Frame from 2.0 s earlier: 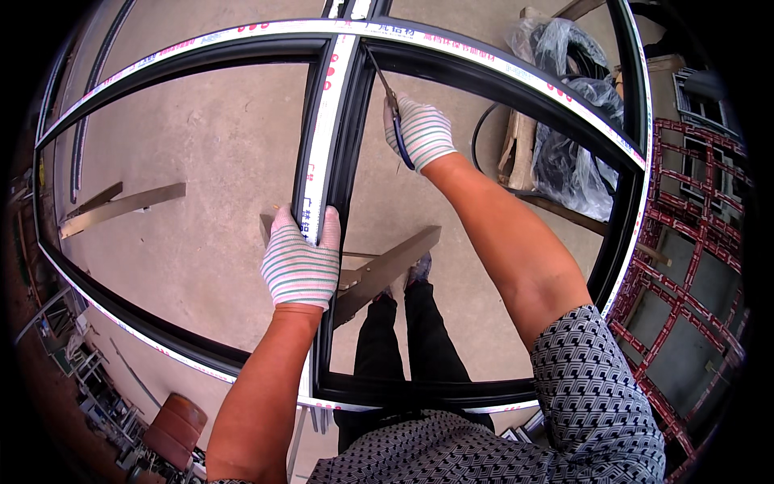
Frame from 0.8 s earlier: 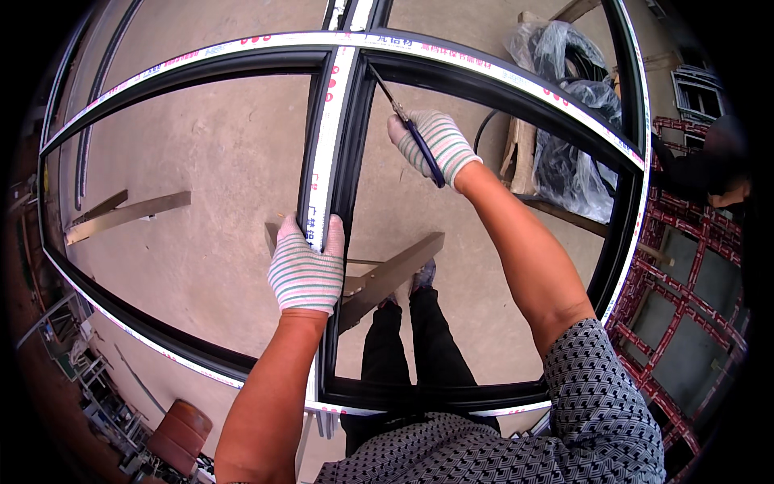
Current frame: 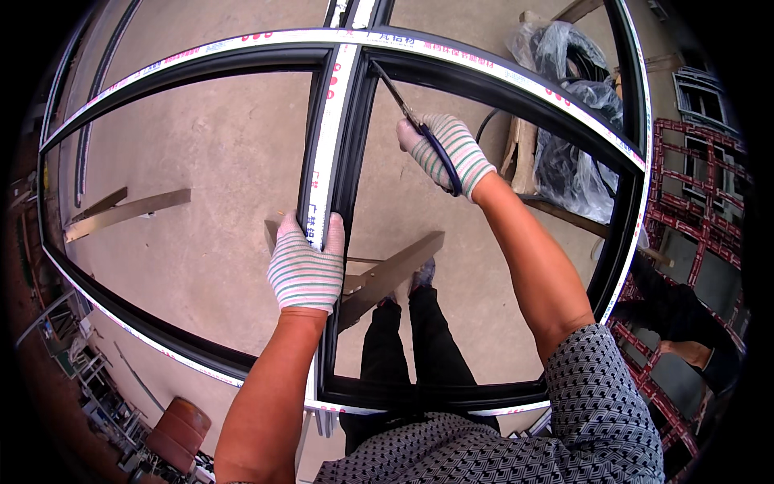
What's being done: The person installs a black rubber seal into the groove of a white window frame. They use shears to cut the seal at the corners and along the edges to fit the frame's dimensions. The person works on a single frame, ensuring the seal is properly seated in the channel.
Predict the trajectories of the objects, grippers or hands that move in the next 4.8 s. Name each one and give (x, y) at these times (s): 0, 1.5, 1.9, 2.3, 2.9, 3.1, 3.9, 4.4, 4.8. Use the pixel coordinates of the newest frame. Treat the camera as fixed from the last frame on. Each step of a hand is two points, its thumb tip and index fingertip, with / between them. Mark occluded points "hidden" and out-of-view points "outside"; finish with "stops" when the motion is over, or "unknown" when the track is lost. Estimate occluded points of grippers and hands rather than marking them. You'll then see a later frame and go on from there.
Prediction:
blue-handled shears: (421, 128) (418, 126) (415, 116) (414, 115) stops
right hand: (396, 126)/(415, 146) (390, 121)/(410, 147) (386, 115)/(407, 137) (385, 112)/(410, 137) (387, 102)/(414, 126) (389, 100)/(418, 126) (388, 101)/(424, 132) (390, 105)/(423, 127) (402, 112)/(420, 121)

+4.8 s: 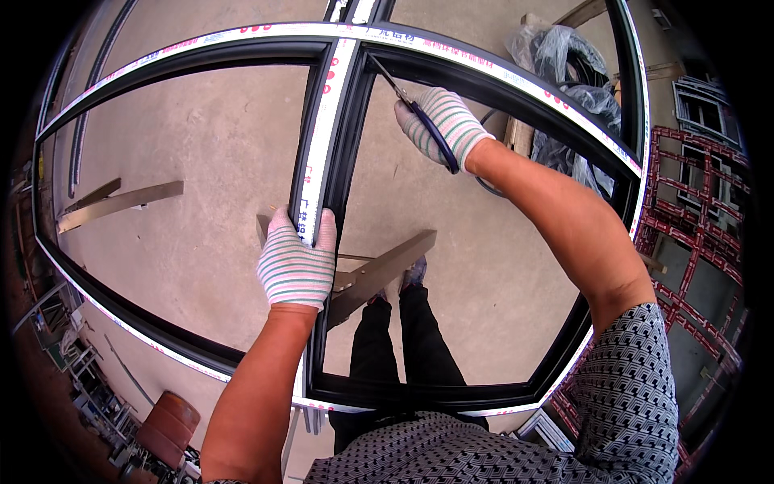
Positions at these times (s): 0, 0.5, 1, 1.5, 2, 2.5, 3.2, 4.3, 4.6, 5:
blue-handled shears: (414, 108) (415, 104) (412, 102) (416, 118) (400, 118) (410, 126) (421, 120) (424, 99) (438, 109) (417, 147)
right hand: (398, 108)/(416, 118) (399, 109)/(414, 118) (418, 99)/(429, 104) (414, 116)/(425, 121) (395, 117)/(407, 126) (400, 123)/(409, 130) (409, 119)/(417, 128) (424, 102)/(432, 102) (433, 110)/(437, 106) (421, 146)/(425, 144)

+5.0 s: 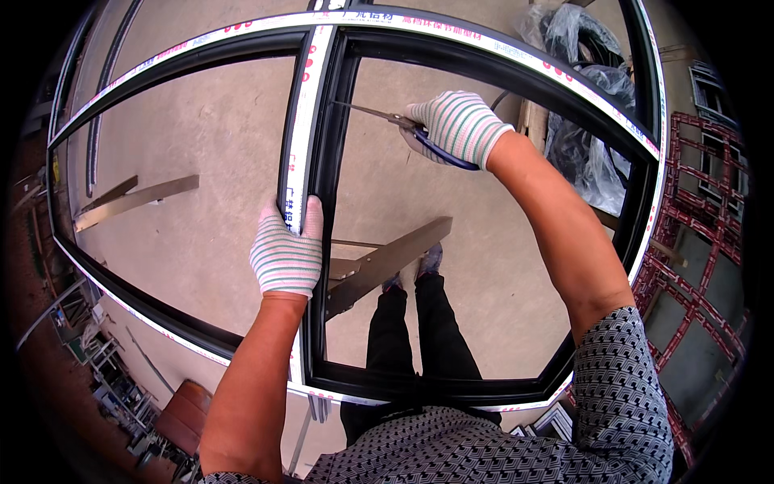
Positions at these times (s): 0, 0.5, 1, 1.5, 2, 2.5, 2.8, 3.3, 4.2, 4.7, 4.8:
blue-handled shears: (414, 128) (410, 139) (407, 167) (369, 183) (368, 178) (359, 155) (355, 146) (367, 158) (405, 219) (609, 279) (634, 298)
white window frame with black seal: (302, 117) (300, 116) (300, 116) (299, 118) (299, 118) (299, 118) (299, 119) (299, 119) (295, 118) (314, 130) (327, 134)
right hand: (417, 127)/(422, 125) (408, 141)/(418, 141) (385, 164)/(391, 182) (347, 182)/(350, 214) (340, 169)/(341, 201) (336, 151)/(339, 183) (337, 146)/(337, 175) (347, 152)/(345, 181) (392, 208)/(394, 218) (599, 263)/(593, 264) (628, 279)/(623, 278)

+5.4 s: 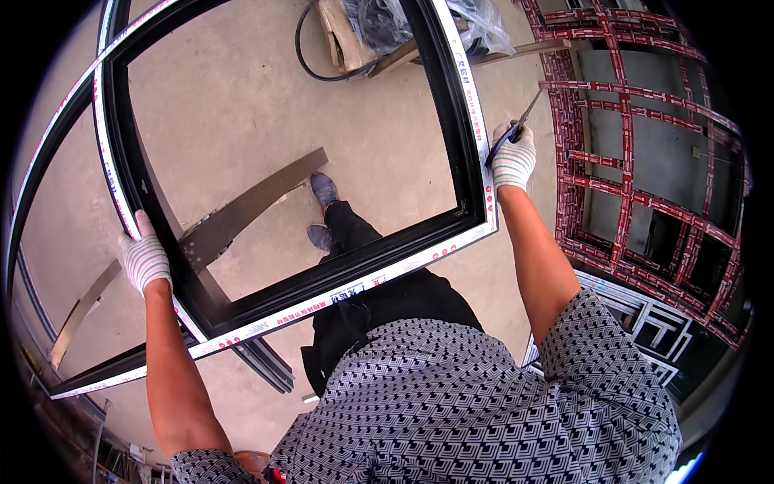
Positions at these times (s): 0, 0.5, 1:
blue-handled shears: (514, 129) (505, 126) (498, 119)
white window frame with black seal: (106, 151) (116, 179) (116, 176)
left hand: (138, 211)/(126, 231) (181, 276)/(166, 286) (223, 315)/(192, 318)
right hand: (504, 124)/(511, 125) (495, 124)/(506, 123) (488, 120)/(500, 117)

